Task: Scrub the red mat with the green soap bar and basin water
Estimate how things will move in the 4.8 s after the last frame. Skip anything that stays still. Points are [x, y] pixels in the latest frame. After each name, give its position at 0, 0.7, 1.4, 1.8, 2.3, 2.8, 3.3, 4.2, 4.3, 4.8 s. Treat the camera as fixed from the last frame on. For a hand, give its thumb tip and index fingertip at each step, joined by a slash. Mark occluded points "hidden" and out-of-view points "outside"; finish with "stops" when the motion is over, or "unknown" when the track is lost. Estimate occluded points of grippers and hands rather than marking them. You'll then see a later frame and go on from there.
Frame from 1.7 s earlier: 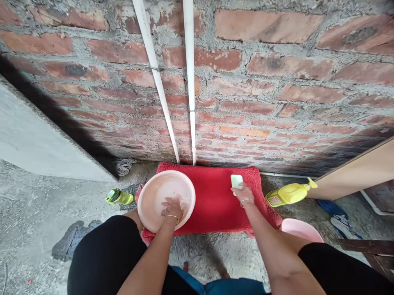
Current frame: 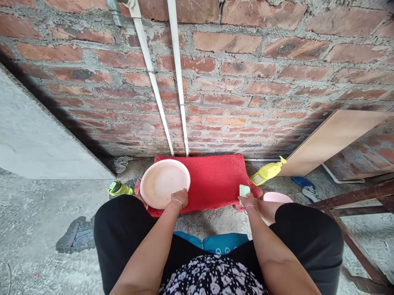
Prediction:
green soap bar: [244, 192] [241, 196] [241, 191] [230, 188] [215, 191] [197, 196] [224, 188] [229, 186] [213, 185] [224, 181]
right hand: [239, 196]/[244, 195] [240, 203]/[242, 197] [240, 199]/[243, 194] [229, 195]/[233, 190] unknown

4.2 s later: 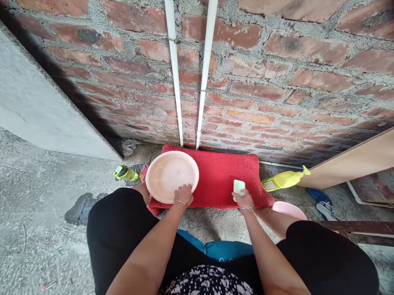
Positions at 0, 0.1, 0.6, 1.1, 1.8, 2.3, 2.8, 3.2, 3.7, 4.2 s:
green soap bar: [239, 188] [221, 185] [234, 183] [212, 186] [250, 190] [204, 177] [264, 191] [207, 191] [243, 189] [212, 186]
right hand: [234, 193]/[236, 189] [219, 192]/[221, 186] [231, 190]/[235, 186] [211, 196]/[214, 188] [245, 193]/[247, 193] [206, 186]/[207, 179] [255, 193]/[258, 191] [210, 201]/[210, 193] [239, 195]/[243, 190] [216, 197]/[215, 187]

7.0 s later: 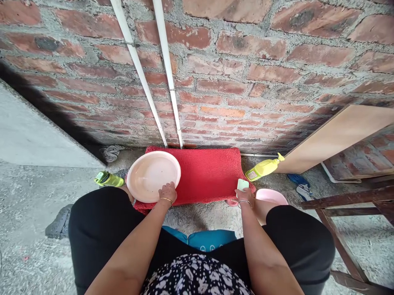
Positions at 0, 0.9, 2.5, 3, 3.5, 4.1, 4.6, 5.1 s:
green soap bar: [243, 186] [225, 186] [196, 171] [192, 168] [188, 165] [197, 165] [227, 168] [232, 168]
left hand: [171, 191]/[173, 187] [172, 191]/[175, 186] [163, 175]/[161, 168] [168, 173]/[160, 167] [169, 186]/[162, 168] [170, 188]/[164, 167] stops
right hand: [237, 189]/[241, 186] [220, 194]/[226, 186] [195, 178]/[200, 170] unknown

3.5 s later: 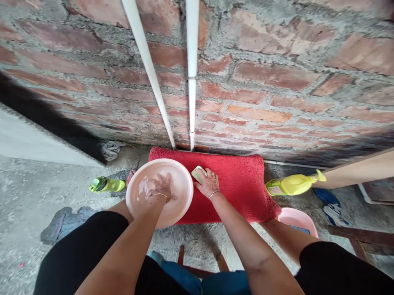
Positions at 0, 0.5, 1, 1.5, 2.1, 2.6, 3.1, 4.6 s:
green soap bar: [199, 175] [210, 174] [246, 181] [254, 184] [188, 160] [243, 161] [223, 165] [205, 180]
right hand: [195, 183]/[198, 170] [207, 179]/[209, 171] [240, 184]/[245, 178] [243, 180]/[248, 175] [187, 166]/[187, 158] [235, 165]/[243, 158] [218, 171]/[221, 161] [203, 188]/[205, 178]

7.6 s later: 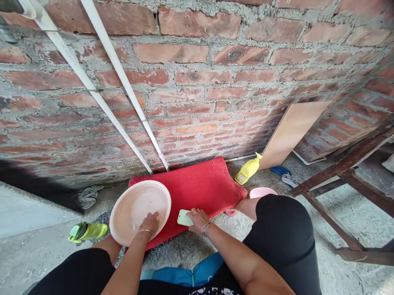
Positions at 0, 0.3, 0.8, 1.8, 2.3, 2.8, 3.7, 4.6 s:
green soap bar: [185, 218] [203, 205] [219, 197] [235, 194] [196, 203] [228, 190] [221, 188] [224, 197]
left hand: [155, 221]/[159, 214] [156, 220]/[160, 215] [160, 221]/[165, 214] [161, 213]/[163, 207] [155, 219]/[159, 213] [160, 212]/[162, 208] [156, 216]/[155, 208] unknown
right hand: [191, 230]/[186, 217] [209, 215]/[203, 203] [215, 204]/[218, 197] [233, 200]/[239, 195] [200, 215]/[198, 203] [231, 199]/[230, 190] [222, 197]/[223, 189] [232, 206]/[226, 193]

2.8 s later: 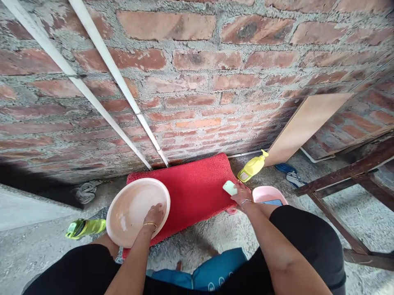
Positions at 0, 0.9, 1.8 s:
green soap bar: [230, 188] [223, 186] [226, 196]
right hand: [233, 198]/[232, 189] [224, 196]/[225, 187] [233, 206]/[228, 192]

